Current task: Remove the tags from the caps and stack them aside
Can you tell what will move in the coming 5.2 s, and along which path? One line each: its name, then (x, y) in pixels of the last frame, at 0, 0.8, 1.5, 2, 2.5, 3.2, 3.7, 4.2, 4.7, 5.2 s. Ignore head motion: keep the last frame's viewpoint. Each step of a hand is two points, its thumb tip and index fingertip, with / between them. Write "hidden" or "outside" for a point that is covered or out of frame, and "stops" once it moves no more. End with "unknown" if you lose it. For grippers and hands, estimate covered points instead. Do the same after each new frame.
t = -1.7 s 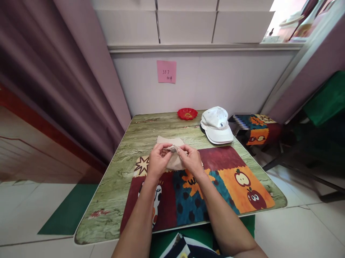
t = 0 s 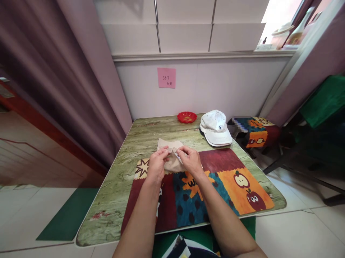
left hand: (171, 151)/(169, 147) (174, 151)/(173, 150) (174, 151)/(171, 150) (175, 153)/(173, 151) (174, 153)/(172, 153) (167, 157)/(163, 159) (160, 151)/(158, 155) (165, 153)/(162, 156) (158, 155)/(158, 155) (161, 155)/(158, 156)
right hand: (178, 151)/(177, 154) (179, 153)/(178, 157) (181, 152)/(181, 156) (178, 153)/(178, 156) (179, 153)/(178, 157) (185, 155)/(186, 159) (171, 153)/(171, 154) (170, 153)/(170, 156) (179, 154)/(181, 158) (181, 152)/(180, 155)

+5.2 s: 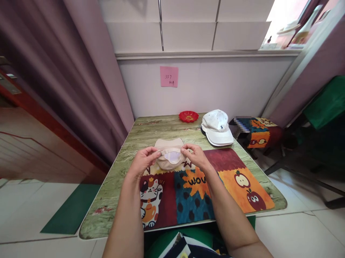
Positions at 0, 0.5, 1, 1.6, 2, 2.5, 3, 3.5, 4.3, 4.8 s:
beige baseball cap: (170, 155) (175, 154) (175, 154) (178, 163) (174, 161) (182, 158) (177, 149) (180, 144) (217, 121) (217, 125)
left hand: (163, 153)/(160, 153) (153, 153)/(157, 146) (168, 151)/(168, 150) (163, 138)/(165, 139) (155, 147)/(170, 143) (163, 147)/(170, 142) (157, 145)/(169, 138) (160, 142)/(171, 137) (185, 153)/(188, 155) (187, 153)/(188, 155)
right hand: (182, 150)/(181, 153) (196, 155)/(185, 146) (191, 150)/(185, 156) (199, 139)/(191, 138) (197, 145)/(191, 143) (213, 146)/(195, 141) (204, 147)/(192, 142) (195, 147)/(195, 144) (226, 132)/(226, 130) (226, 137)/(226, 138)

